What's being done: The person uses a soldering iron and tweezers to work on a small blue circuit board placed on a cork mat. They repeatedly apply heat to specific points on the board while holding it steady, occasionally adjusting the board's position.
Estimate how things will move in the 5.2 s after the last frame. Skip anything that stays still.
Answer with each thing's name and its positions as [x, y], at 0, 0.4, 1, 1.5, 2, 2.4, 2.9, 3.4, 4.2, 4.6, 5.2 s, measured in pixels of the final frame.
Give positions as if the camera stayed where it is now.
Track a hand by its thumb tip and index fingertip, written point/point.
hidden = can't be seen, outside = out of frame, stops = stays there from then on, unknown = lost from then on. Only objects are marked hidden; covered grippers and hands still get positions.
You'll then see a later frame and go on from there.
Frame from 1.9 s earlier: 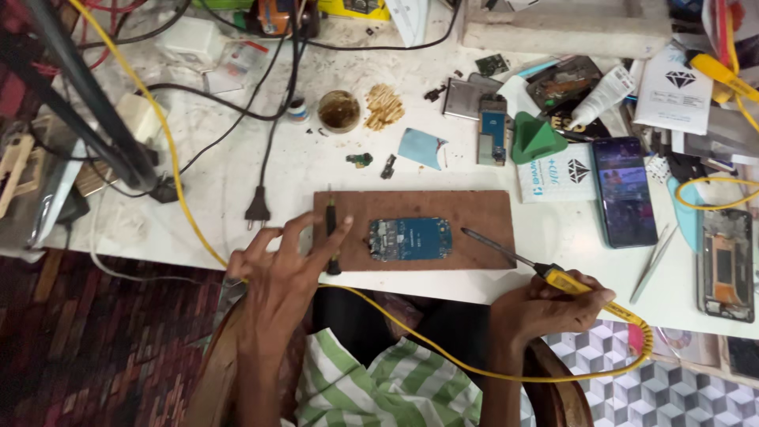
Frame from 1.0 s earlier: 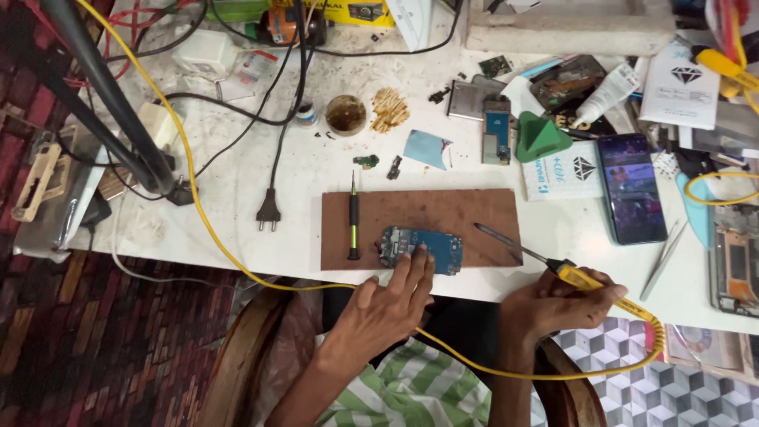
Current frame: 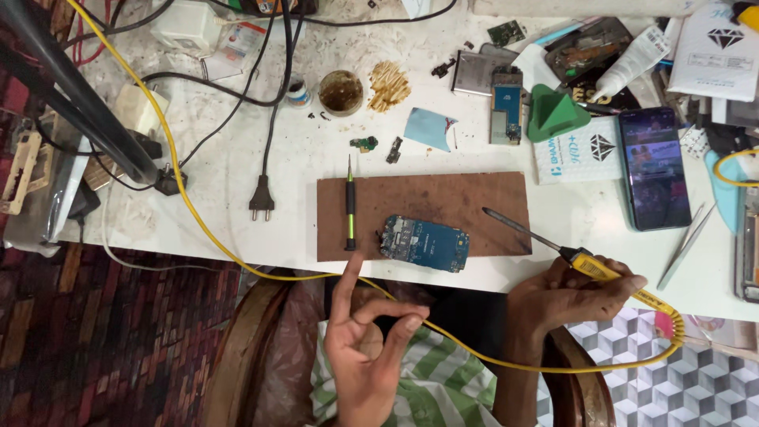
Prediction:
yellow soldering iron: [586, 263] [587, 260] [593, 261] [598, 264] [607, 263] [613, 265] [616, 259] [616, 263] [621, 263] [615, 263] [610, 269]
wide blue circuit board: [425, 243] [425, 243] [428, 250] [457, 146] [480, 64] [457, 55] [454, 51] [439, 71] stops
narrow blue circuit board with silver shield: [506, 107] [506, 107] [506, 107] [506, 107] [506, 107] [493, 133] [473, 173] [453, 212] [412, 245] stops
black and green precision screwdriver: [350, 205] [350, 205] [350, 205] [350, 205] [350, 205] [350, 205] [350, 205] [350, 205] [350, 205] [320, 253] [335, 272]
left hand: [415, 319]/[358, 261] [451, 307]/[428, 267] [424, 262]/[415, 260] [419, 132]/[420, 120] [433, 94]/[472, 42] [520, 98]/[528, 97] [456, 96]/[505, 91] [424, 207]/[453, 181] [356, 229]/[333, 222] [344, 244]/[329, 251] [348, 263]/[349, 256]
right hand: [641, 287]/[601, 264] [645, 284]/[606, 263] [649, 290]/[611, 265] [658, 293]/[617, 268] [663, 291]/[622, 271] [665, 291]/[623, 270] [669, 290]/[630, 265] [663, 291]/[625, 272] [670, 294]/[626, 272] [667, 284]/[625, 275] [661, 288]/[623, 276]

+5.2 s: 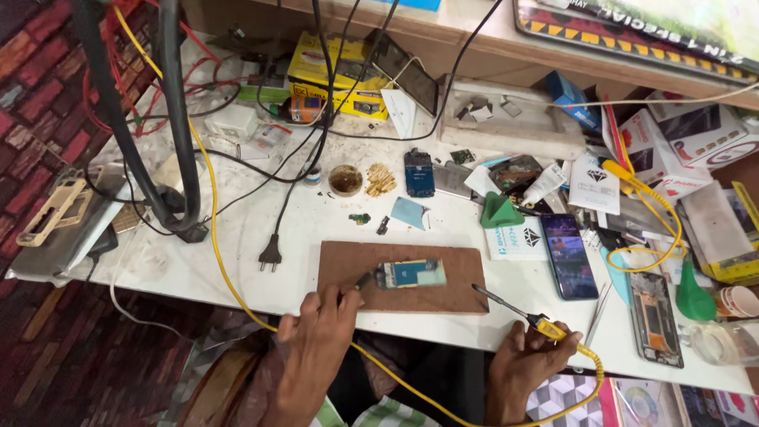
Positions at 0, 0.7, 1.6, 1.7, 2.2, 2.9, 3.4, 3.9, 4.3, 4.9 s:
yellow soldering iron: [547, 327] [554, 328] [558, 326] [558, 329] [536, 305] [536, 313] [537, 318] [541, 318] [531, 317] [527, 314]
narrow blue circuit board with silver shield: [410, 274] [410, 274] [380, 274] [383, 275] stops
black and green precision screwdriver: [355, 286] [368, 294] [324, 293] [343, 296] [303, 296] [314, 283] [330, 277] [347, 272] [339, 272] [328, 286]
left hand: [345, 306]/[347, 300] [348, 284]/[368, 289] [301, 291]/[324, 280] [333, 290]/[327, 281] [292, 294]/[279, 302] [311, 283]/[295, 273] [359, 275]/[346, 270] [327, 275]/[322, 271] [313, 269]/[307, 268] [331, 278]/[319, 280]
right hand: [583, 341]/[556, 333] [587, 341]/[559, 334] [595, 343]/[564, 331] [593, 341]/[561, 336] [578, 317]/[549, 311] [575, 319]/[548, 317] [577, 326]/[547, 324] [578, 329]/[545, 324] [571, 327]/[542, 320] [566, 321]/[540, 314]

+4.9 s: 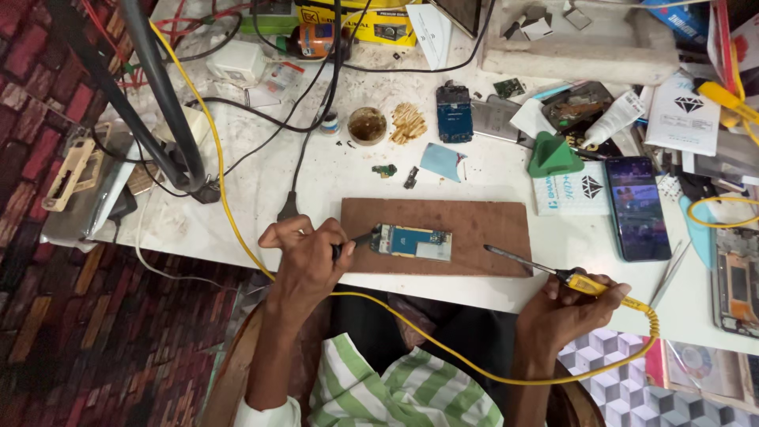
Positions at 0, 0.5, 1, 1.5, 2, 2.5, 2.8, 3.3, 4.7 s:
yellow soldering iron: [580, 282] [576, 281] [576, 278] [557, 261] [545, 262] [550, 268] [545, 263] [550, 267] [534, 239]
black and green precision screwdriver: [351, 244] [357, 246] [353, 233] [354, 234] [383, 233] [368, 227] [357, 233] [358, 237] [375, 230]
left hand: [351, 243]/[337, 246] [350, 232]/[337, 240] [359, 224]/[345, 221] [359, 233]/[361, 237] [396, 237]/[389, 235] [376, 230]/[370, 229] [368, 233]/[366, 232] [366, 235]/[368, 234] [379, 230]/[382, 229]
right hand: [631, 293]/[597, 283] [628, 291]/[593, 283] [627, 290]/[593, 282] [609, 269]/[575, 266] [593, 264]/[559, 267] [600, 271]/[567, 270] [596, 271]/[565, 268] [596, 270]/[565, 271] [510, 236]/[517, 226]

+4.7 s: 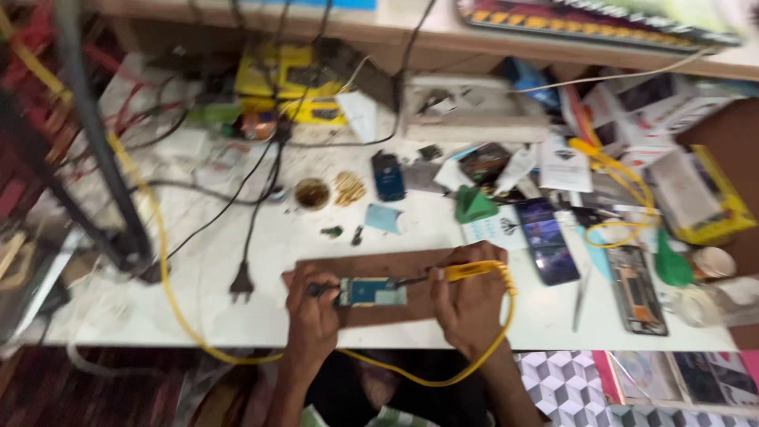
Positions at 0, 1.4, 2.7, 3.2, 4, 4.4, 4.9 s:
yellow soldering iron: [457, 272] [469, 223] [409, 212] stops
black and green precision screwdriver: [324, 289] [309, 285] [310, 282] [316, 288] [321, 292] [319, 287] [313, 286]
left hand: [328, 289]/[330, 288] [318, 280]/[321, 282] [317, 275]/[322, 281] [324, 282]/[324, 287] [329, 287]/[330, 290] [325, 282]/[328, 290] [319, 280]/[324, 292]
right hand: [438, 273]/[442, 264] [476, 227]/[486, 221] [410, 216]/[417, 216] [404, 217]/[410, 218] [408, 211]/[410, 214] [408, 216]/[414, 218] [409, 217]/[421, 224]

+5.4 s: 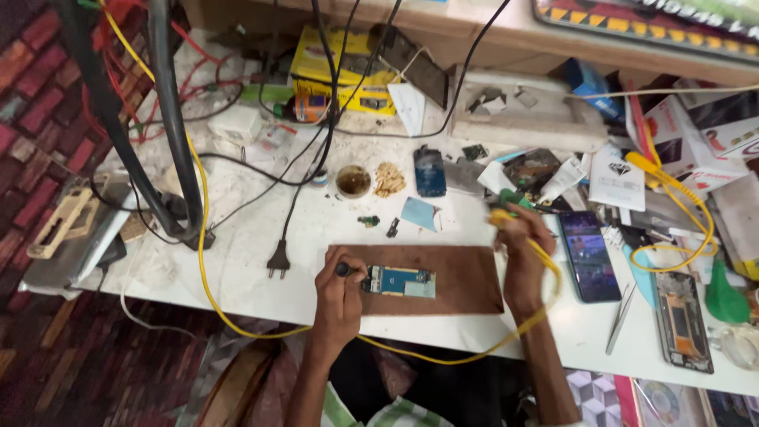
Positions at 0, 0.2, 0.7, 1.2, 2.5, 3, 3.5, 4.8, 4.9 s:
yellow soldering iron: [502, 218] [547, 292] [525, 340] [507, 340] [504, 335] [509, 333] [508, 333] [493, 331] [492, 325]
right hand: [510, 225]/[507, 209] [549, 308]/[551, 285] [535, 336]/[525, 345] [521, 336]/[516, 345] [519, 328]/[513, 343] [523, 326]/[513, 340] [522, 327]/[514, 338] [504, 324]/[502, 342] [503, 317]/[501, 337]

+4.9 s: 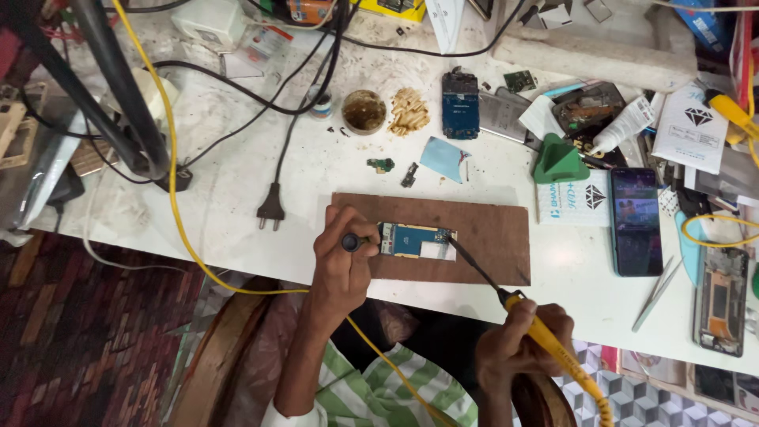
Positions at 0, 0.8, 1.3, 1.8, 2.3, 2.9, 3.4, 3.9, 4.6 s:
yellow soldering iron: [517, 306] [524, 256] [532, 271] [570, 208] [520, 149] [503, 145] [505, 152] [500, 140] [515, 150]
narrow blue circuit board with silver shield: [416, 241] [416, 241] [416, 241] [417, 238] [420, 224] stops
black and green precision screwdriver: [359, 241] [361, 233] [360, 233] [349, 226] [359, 242] [357, 239] [353, 235] [348, 228] [356, 209]
left hand: [371, 233]/[365, 248] [368, 227]/[367, 237] [367, 228]/[367, 237] [363, 228]/[366, 228] [370, 235]/[368, 241] [370, 232]/[367, 239] [364, 226]/[361, 233] [360, 223]/[358, 229] [357, 200]/[363, 204]
right hand: [533, 301]/[525, 318] [498, 238]/[505, 267] [532, 257]/[530, 283] [583, 210]/[568, 211] [511, 145]/[510, 137] [501, 149]/[505, 135] [504, 150]/[503, 138] [494, 149]/[493, 132] [512, 152]/[509, 138]

